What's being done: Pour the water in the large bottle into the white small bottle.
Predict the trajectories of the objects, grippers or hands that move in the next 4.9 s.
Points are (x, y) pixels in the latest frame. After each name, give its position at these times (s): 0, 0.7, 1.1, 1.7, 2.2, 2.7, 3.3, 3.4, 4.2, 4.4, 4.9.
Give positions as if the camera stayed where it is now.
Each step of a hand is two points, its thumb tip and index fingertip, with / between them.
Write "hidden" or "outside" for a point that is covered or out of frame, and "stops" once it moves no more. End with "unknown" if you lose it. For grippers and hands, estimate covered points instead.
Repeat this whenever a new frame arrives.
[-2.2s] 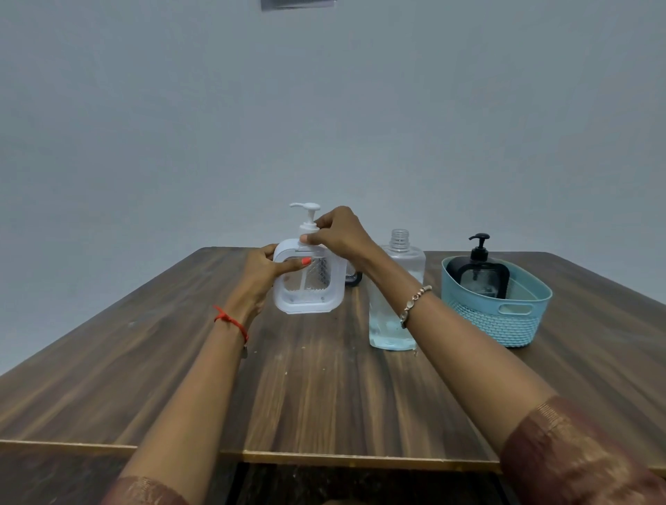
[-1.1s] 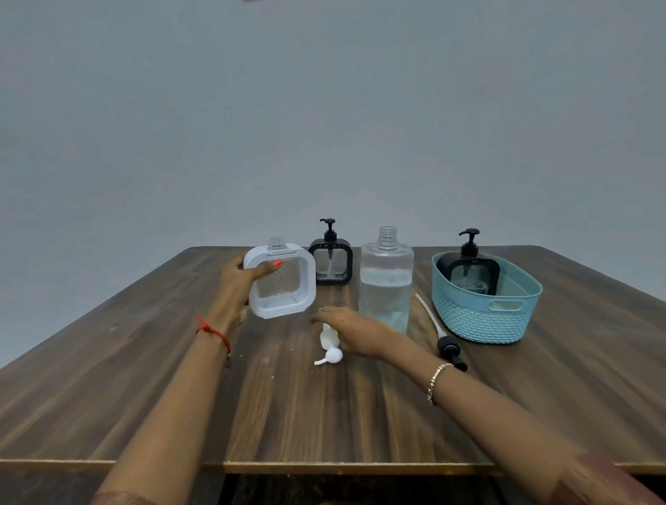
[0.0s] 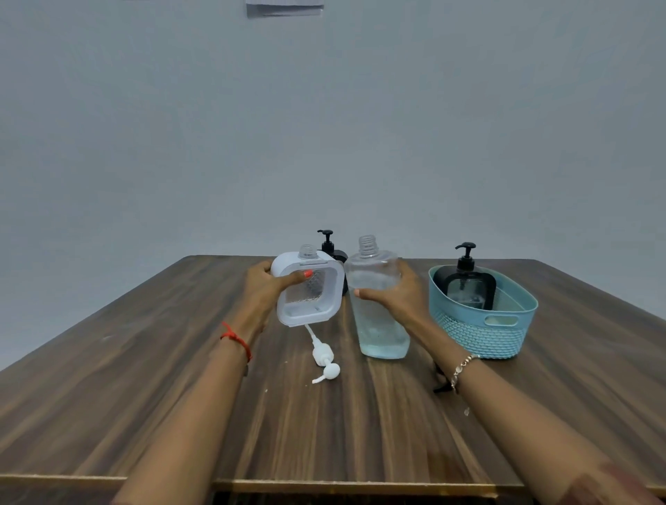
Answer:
white square small bottle: (309, 287) (313, 279) (317, 275) (328, 282) (331, 286) (331, 285) (329, 286) (329, 286) (328, 291) stops
large clear bottle: (377, 301) (395, 253) (403, 253) (415, 257) stops
left hand: (309, 273)/(296, 265) (323, 268)/(295, 254) (330, 264)/(297, 251) (340, 273)/(310, 258) (342, 276)/(314, 261) (344, 277)/(317, 261) (343, 275)/(314, 260) (342, 276)/(315, 259) (341, 280)/(320, 263) (340, 280)/(318, 264) (339, 282)/(313, 269)
right hand: (356, 292)/(375, 272) (369, 269)/(377, 225) (376, 263)/(375, 222) (396, 265)/(384, 226) (398, 270)/(387, 231) (397, 270)/(388, 230) (394, 267)/(383, 229) stops

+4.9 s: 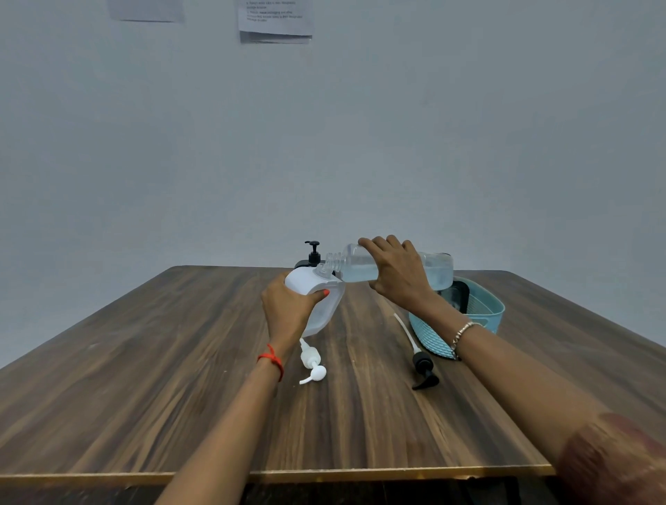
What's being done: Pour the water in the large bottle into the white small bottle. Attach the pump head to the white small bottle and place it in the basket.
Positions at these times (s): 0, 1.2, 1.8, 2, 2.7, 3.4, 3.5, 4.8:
white square small bottle: (315, 299) (317, 303) (318, 304) (317, 305) (314, 305) (313, 308) (313, 308) (291, 304)
large clear bottle: (392, 267) (393, 269) (393, 270) (392, 269) (390, 269) (388, 274) (387, 275) (365, 303)
left hand: (326, 288)/(302, 276) (329, 291)/(304, 283) (328, 292)/(302, 282) (328, 292)/(301, 282) (325, 293)/(299, 284) (324, 295)/(299, 286) (324, 294)/(299, 286) (286, 292)/(280, 283)
right hand: (376, 276)/(362, 242) (378, 278)/(362, 244) (375, 276)/(362, 243) (377, 275)/(361, 244) (376, 274)/(357, 243) (370, 282)/(358, 245) (367, 283)/(360, 244) (357, 272)/(374, 248)

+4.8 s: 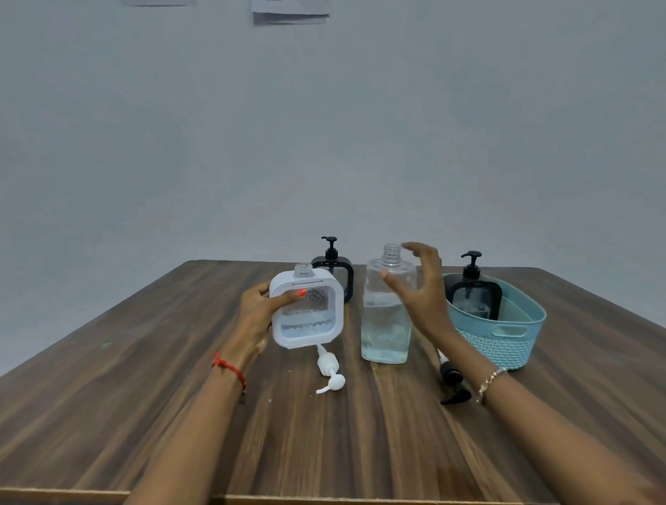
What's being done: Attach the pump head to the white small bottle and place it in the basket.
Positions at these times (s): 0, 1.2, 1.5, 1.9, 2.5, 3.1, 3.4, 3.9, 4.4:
white square small bottle: (307, 307) (318, 307) (326, 300) stops
white pump head: (328, 364) (348, 197) (328, 241) (336, 242) (330, 246) (324, 246) (329, 243) (326, 242) (326, 238)
left hand: (303, 294)/(296, 283) (317, 294)/(308, 282) (323, 283)/(314, 274) (333, 278)/(319, 268) (333, 278)/(320, 272) (329, 278)/(314, 271) (332, 278)/(317, 272) (328, 274)/(312, 264) (329, 274)/(314, 265)
right hand: (380, 274)/(399, 247) (339, 206)/(341, 208) (316, 250)/(337, 259) (319, 251)/(345, 258) (325, 252)/(331, 237) (324, 255)/(324, 242) (307, 253)/(337, 247) (310, 248)/(315, 248) (303, 236)/(331, 261)

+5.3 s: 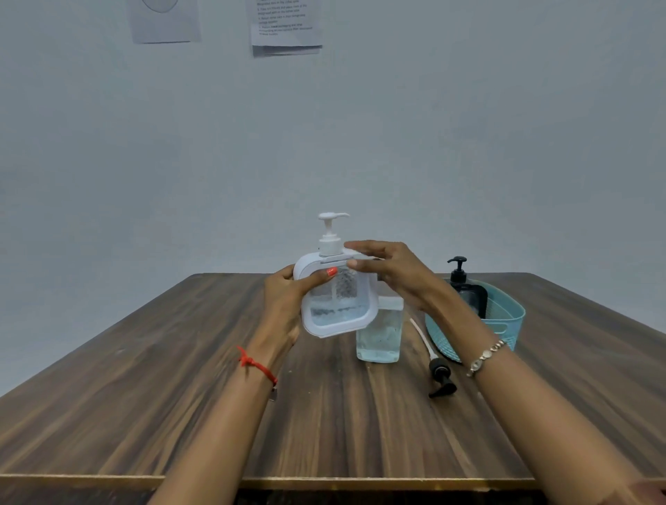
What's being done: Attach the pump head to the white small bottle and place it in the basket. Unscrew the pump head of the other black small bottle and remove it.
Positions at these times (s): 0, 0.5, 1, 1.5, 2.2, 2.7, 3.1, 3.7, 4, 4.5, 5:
white square small bottle: (336, 293) (472, 266) (472, 290) (464, 300) (467, 309) stops
white pump head: (331, 242) (474, 216) (469, 254) (463, 269) (463, 280) (463, 283) (465, 282) stops
left hand: (333, 274)/(324, 265) (464, 246)/(448, 229) (461, 274)/(465, 271) (460, 285)/(458, 279) (461, 304)/(449, 298) (457, 308)/(448, 296) (460, 305)/(452, 297) (464, 304)/(454, 289) (465, 301)/(454, 304) (436, 250)/(426, 232) (333, 250)/(323, 240)
right hand: (347, 263)/(343, 243) (495, 254)/(491, 222) (485, 283)/(485, 260) (480, 295)/(477, 284) (483, 304)/(484, 294) (483, 305)/(484, 296) (490, 301)/(489, 297) (495, 303)/(494, 302) (485, 306)/(490, 296) (441, 244)/(443, 246) (345, 233)/(345, 242)

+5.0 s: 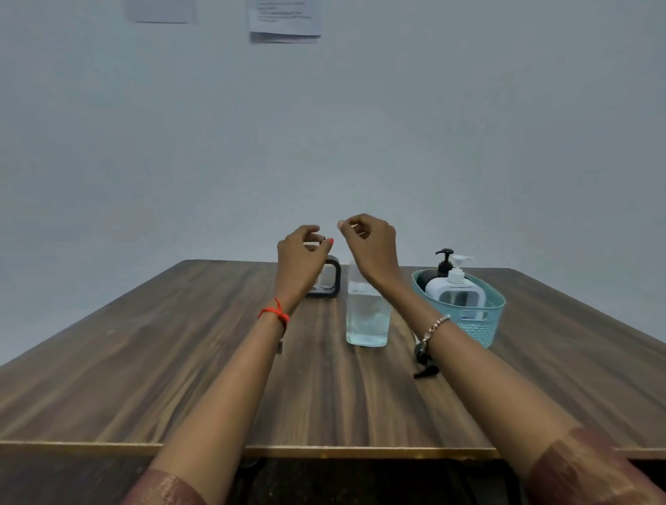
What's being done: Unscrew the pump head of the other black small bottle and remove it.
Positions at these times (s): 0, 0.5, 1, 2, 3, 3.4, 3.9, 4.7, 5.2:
black square small bottle: (324, 277) (324, 277) (320, 273) (307, 288) (300, 302) (302, 304) (300, 302) (255, 287) (265, 287)
black pump head with short tube: (321, 250) (321, 250) (320, 250) (309, 252) (306, 256) (307, 258) (309, 244) (311, 326) (311, 337)
left hand: (329, 236)/(319, 226) (308, 275)/(290, 270) (312, 275)/(289, 268) (304, 284)/(298, 275) (297, 297)/(298, 282) (294, 298)/(296, 281) (291, 294)/(298, 281) (248, 279)/(237, 275) (260, 278)/(246, 274)
right hand: (341, 219)/(341, 228) (316, 277)/(325, 275) (325, 270)/(348, 265) (315, 257)/(329, 265) (309, 261)/(297, 251) (310, 262)/(307, 253) (314, 250)/(304, 241) (323, 326)/(309, 327) (329, 342)/(304, 327)

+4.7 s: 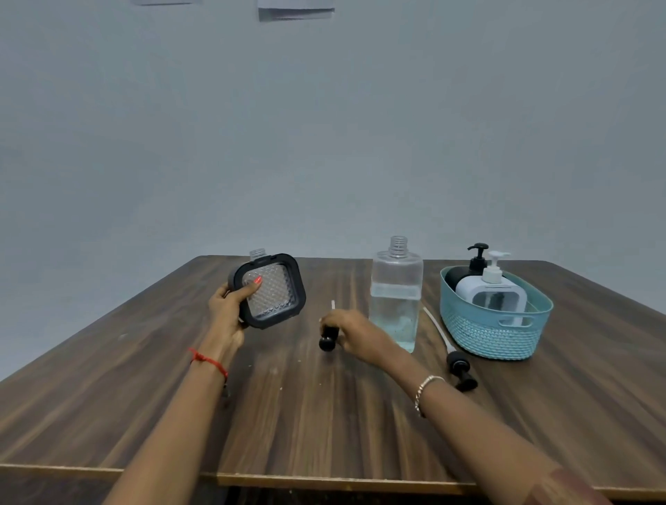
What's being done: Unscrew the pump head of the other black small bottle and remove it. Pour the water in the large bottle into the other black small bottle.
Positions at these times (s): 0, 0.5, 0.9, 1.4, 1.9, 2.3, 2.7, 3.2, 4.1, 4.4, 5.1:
large clear bottle: (395, 297) (395, 297) (395, 297) (394, 299) (401, 272) (425, 239) (440, 240) (449, 238) (450, 241) (448, 241) (442, 241)
black square small bottle: (268, 291) (280, 291) (290, 289) (312, 283) (325, 283) (335, 272) (346, 275) (356, 279) (358, 285) (357, 287) (351, 289)
left hand: (261, 282)/(249, 277) (273, 281)/(258, 277) (283, 278)/(268, 272) (307, 274)/(294, 264) (327, 276)/(311, 262) (341, 268)/(316, 256) (352, 271)/(328, 257) (364, 276)/(340, 261) (367, 281)/(343, 265) (365, 284)/(341, 268) (359, 286)/(336, 268)
right hand: (343, 333)/(328, 333) (350, 350)/(323, 333) (369, 302)/(355, 301) (377, 286)/(390, 270) (372, 260)/(402, 242) (394, 246)/(411, 215) (409, 249)/(414, 212) (425, 249)/(419, 214) (431, 253)/(420, 219) (431, 253)/(416, 220) (422, 252)/(408, 219)

